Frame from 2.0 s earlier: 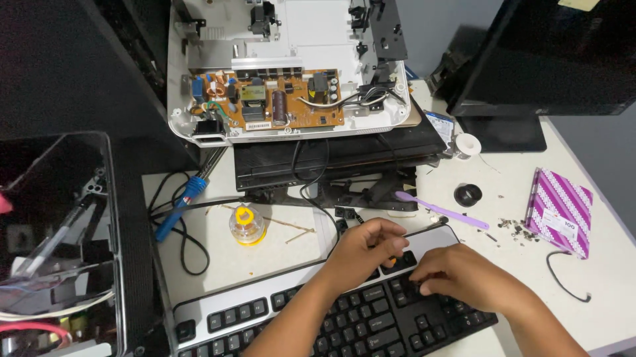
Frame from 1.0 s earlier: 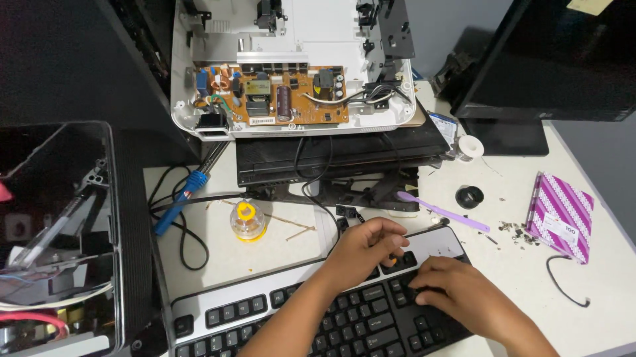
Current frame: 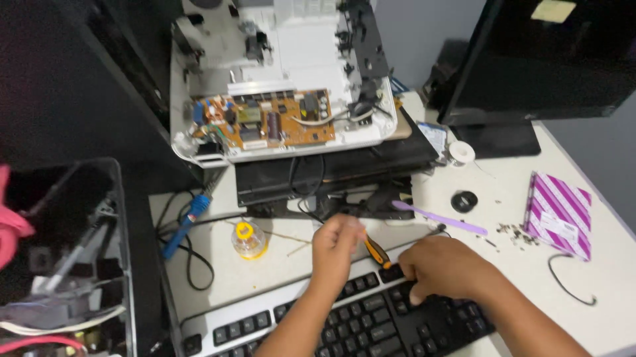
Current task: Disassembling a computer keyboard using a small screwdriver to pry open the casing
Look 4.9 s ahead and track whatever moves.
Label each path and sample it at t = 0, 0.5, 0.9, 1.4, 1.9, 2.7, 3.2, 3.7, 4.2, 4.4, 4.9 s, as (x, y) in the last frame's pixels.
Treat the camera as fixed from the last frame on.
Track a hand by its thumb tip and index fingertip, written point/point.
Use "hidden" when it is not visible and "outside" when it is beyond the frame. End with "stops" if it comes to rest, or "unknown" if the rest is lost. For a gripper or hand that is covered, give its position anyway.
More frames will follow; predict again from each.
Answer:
black keycap: hidden hidden hidden (431, 279) (435, 281) (417, 288) hidden hidden hidden hidden hidden
left hand: (354, 228)/(364, 236) (309, 210)/(343, 211) (317, 213)/(353, 218) (348, 218)/(373, 227) (355, 224)/(379, 243) (364, 235)/(382, 259) (365, 235)/(381, 260) (347, 224)/(372, 245) (307, 214)/(331, 205) (307, 213)/(342, 222) (336, 216)/(367, 220)
right hand: (416, 296)/(415, 280) (349, 250)/(353, 244) (370, 247)/(368, 234) (440, 282)/(430, 269) (437, 294)/(431, 271) (420, 290)/(413, 283) (420, 285)/(416, 290) (424, 292)/(423, 278) (350, 241)/(349, 241) (350, 242)/(345, 232) (435, 276)/(425, 256)

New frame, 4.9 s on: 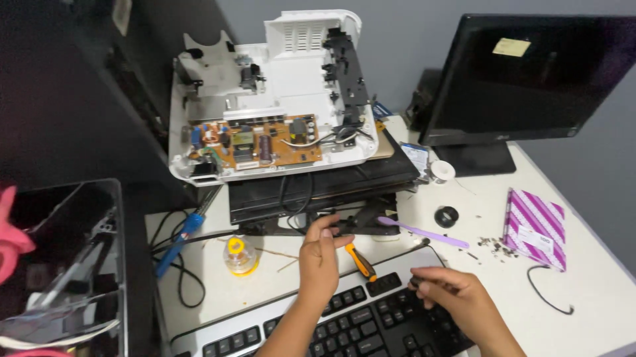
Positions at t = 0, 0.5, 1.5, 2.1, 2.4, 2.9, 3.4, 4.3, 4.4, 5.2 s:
left hand: (325, 232)/(354, 236) (334, 235)/(362, 252) (345, 248)/(369, 264) (313, 233)/(343, 230) (293, 229)/(337, 239) (307, 237)/(331, 223) (302, 236)/(320, 216) (326, 238)/(356, 245) (326, 240)/(356, 245) (335, 234)/(358, 249)
right hand: (422, 288)/(411, 270) (421, 306)/(411, 285) (396, 305)/(392, 302) (390, 302)/(392, 280) (339, 245)/(343, 246) (333, 237)/(342, 242) (341, 254)/(337, 243) (421, 280)/(407, 268) (425, 279)/(413, 272) (419, 292)/(415, 294)

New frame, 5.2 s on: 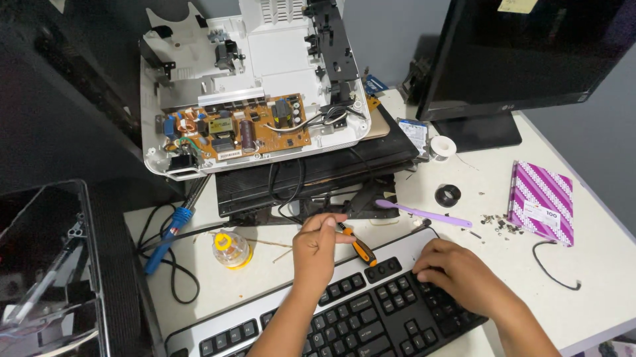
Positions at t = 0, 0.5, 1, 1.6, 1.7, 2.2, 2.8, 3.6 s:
black keycap: hidden hidden hidden hidden hidden hidden (334, 229) (330, 217)
left hand: (329, 221)/(354, 235) (332, 222)/(356, 237) (332, 222)/(355, 236) (318, 220)/(347, 226) (302, 221)/(330, 213) (290, 216)/(330, 231) (298, 215)/(324, 216) (280, 220)/(322, 216)
right hand: (420, 275)/(415, 277) (420, 275)/(420, 271) (421, 272)/(424, 273) (421, 274)/(424, 271) (405, 258)/(410, 256) (323, 231)/(329, 225) (359, 220)/(353, 219) (353, 231)/(340, 219)

